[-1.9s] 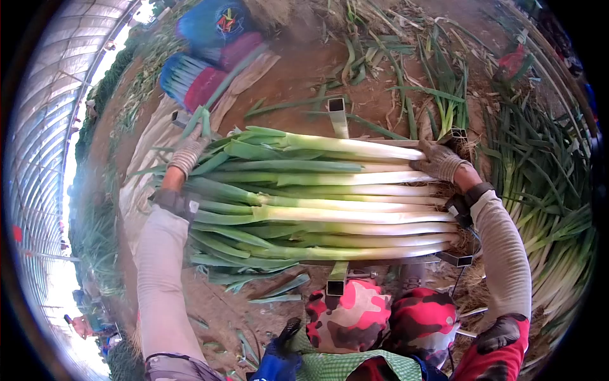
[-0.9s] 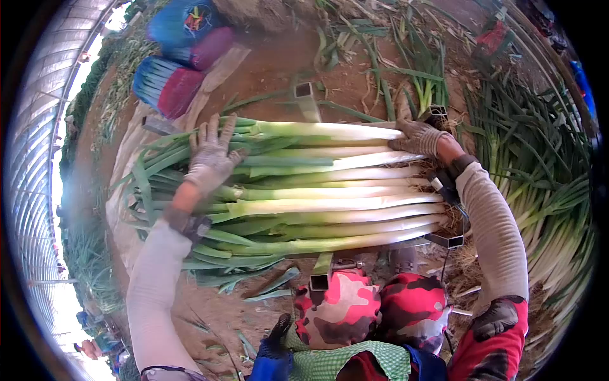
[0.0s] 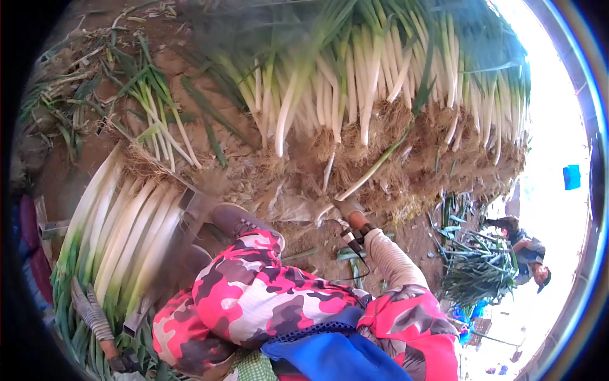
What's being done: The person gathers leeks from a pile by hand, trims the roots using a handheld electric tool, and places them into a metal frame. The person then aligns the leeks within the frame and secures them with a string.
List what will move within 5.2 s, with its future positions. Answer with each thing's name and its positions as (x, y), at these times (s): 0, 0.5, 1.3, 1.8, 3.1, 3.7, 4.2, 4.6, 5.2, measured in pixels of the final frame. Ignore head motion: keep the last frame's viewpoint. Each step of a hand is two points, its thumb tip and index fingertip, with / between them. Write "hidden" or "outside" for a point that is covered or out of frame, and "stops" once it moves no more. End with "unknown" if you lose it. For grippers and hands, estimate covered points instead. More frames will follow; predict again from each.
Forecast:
pair of leeks: (373, 170) (360, 174) (299, 64) (264, 85) (104, 242) stops
small bunch of leeks: hidden hidden hidden hidden hidden (229, 32) (175, 93) (179, 152) (179, 152)
thin leek: hidden hidden hidden hidden hidden hidden (270, 114) (277, 122) (177, 141)
left hand: (86, 288)/(73, 278) (88, 286)/(79, 277) (89, 288)/(79, 279) (90, 285)/(78, 277) (83, 267)/(73, 261) (91, 275)/(79, 266) stops
right hand: (330, 201)/(341, 199) (337, 175)/(341, 170) (276, 104)/(300, 91) (274, 151)/(246, 109) (209, 102)/(200, 89) (252, 55)/(260, 57) (199, 134)/(201, 128) (282, 155)/(287, 138) (192, 137)/(193, 123)

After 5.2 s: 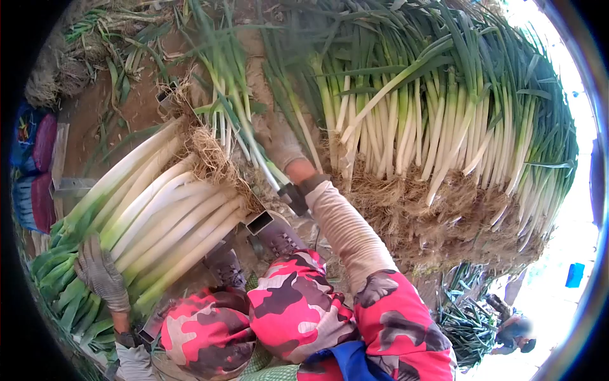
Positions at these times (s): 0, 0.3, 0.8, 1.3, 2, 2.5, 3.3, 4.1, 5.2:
small bunch of leeks: (270, 166) (281, 176) (399, 97) (377, 101) (356, 129) (356, 121) hidden (122, 192) (113, 187)
left hand: (104, 250)/(91, 234) (104, 250)/(92, 235) (101, 250)/(90, 236) (103, 251)/(91, 235) (102, 249)/(90, 235) (101, 249)/(91, 234) (104, 258)/(93, 247) (78, 247)/(64, 234) (109, 240)/(86, 209)
right hand: (266, 138)/(271, 122) (298, 201)/(302, 190) (365, 127)/(377, 126) (355, 135)/(357, 136) (352, 153)/(357, 144) (344, 132)/(357, 128) unknown

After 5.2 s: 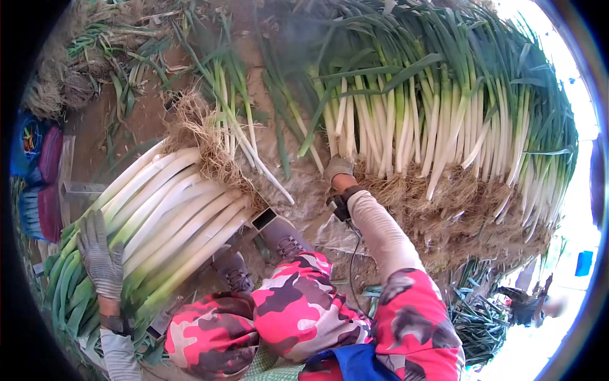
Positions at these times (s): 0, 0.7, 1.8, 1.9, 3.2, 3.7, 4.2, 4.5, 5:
thick leek: (331, 129) (306, 130) (132, 270) (145, 274) (155, 287) (157, 278) (144, 268) (119, 282) (140, 275)
left hand: (119, 242)/(97, 212) (121, 240)/(95, 211) (116, 329)/(113, 319) (128, 349)/(131, 344) (128, 326)/(121, 320) (143, 317)/(136, 315) (140, 301)/(138, 301) (183, 270)/(176, 263) unknown
right hand: (325, 166)/(333, 160) (311, 168)/(305, 161) (208, 253)/(171, 238) (220, 245)/(193, 229) (225, 248)/(201, 233) (215, 246)/(205, 234) (210, 241)/(206, 226) (200, 244)/(195, 226) (208, 246)/(196, 234)

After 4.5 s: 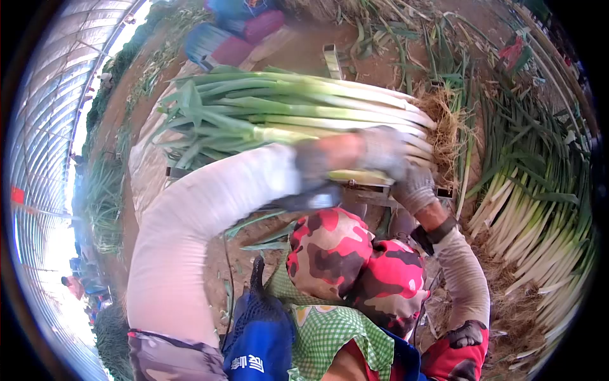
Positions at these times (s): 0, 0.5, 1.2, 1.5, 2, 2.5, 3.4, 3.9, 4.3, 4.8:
thick leek: (281, 136) (300, 149) (323, 164) stops
pair of leeks: hidden hidden hidden hidden hidden (492, 192) (497, 192) (495, 227) (494, 351) (464, 367)
left hand: (377, 169)/(372, 161) (64, 124)/(59, 112) (300, 146)/(299, 138) (294, 151)/(287, 139) (281, 152)/(276, 140) (286, 151)/(280, 138) unknown
right hand: (386, 171)/(393, 159) (389, 177)/(391, 163) (412, 172)/(409, 161) (474, 176)/(475, 167) (483, 219)/(490, 211) (472, 207)/(477, 212) (482, 211)/(487, 213) (474, 269)/(470, 264) outside outside

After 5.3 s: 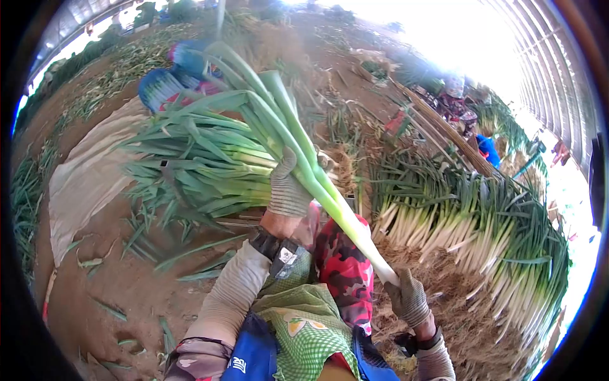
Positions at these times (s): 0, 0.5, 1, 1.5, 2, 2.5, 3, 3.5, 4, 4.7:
pair of leeks: (319, 186) (266, 149) (266, 129) (271, 136) (272, 142) (253, 136) (252, 138) (249, 134) (268, 136) (267, 135)
left hand: (287, 149)/(311, 143) (153, 79)/(189, 63) (219, 100)/(215, 107) (251, 123)/(254, 112) (248, 125)/(251, 116) (246, 112)/(244, 113) (238, 111)/(234, 111) (220, 91)/(212, 92) (201, 109)/(203, 101) (235, 151)/(235, 135)
right hand: (388, 285)/(395, 272) (373, 204)/(370, 177) (327, 145)/(326, 137) (325, 151)/(325, 142) (321, 149)/(319, 140) (320, 153)/(319, 143) (322, 154)/(322, 146) (320, 152)/(322, 145) (322, 153)/(321, 143) (389, 229)/(394, 228)

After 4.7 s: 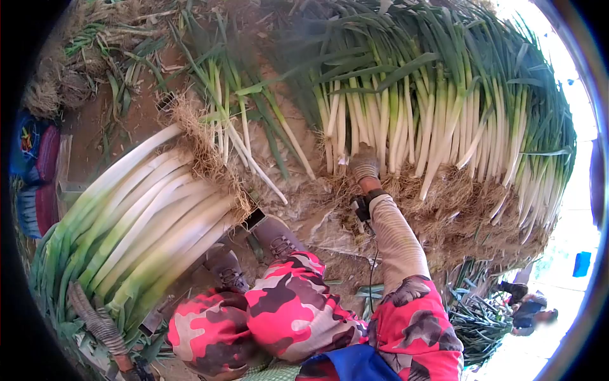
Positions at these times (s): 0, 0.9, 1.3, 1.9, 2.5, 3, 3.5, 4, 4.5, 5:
pair of leeks: hidden hidden (348, 119) (332, 127) (326, 135) (478, 324) outside hidden (131, 311) (138, 326)
right hand: (351, 154)/(357, 146) (331, 179)/(338, 164) (339, 155)/(352, 142) (320, 171)/(329, 165) (312, 179)/(316, 174) (473, 352)/(465, 343) outside unknown

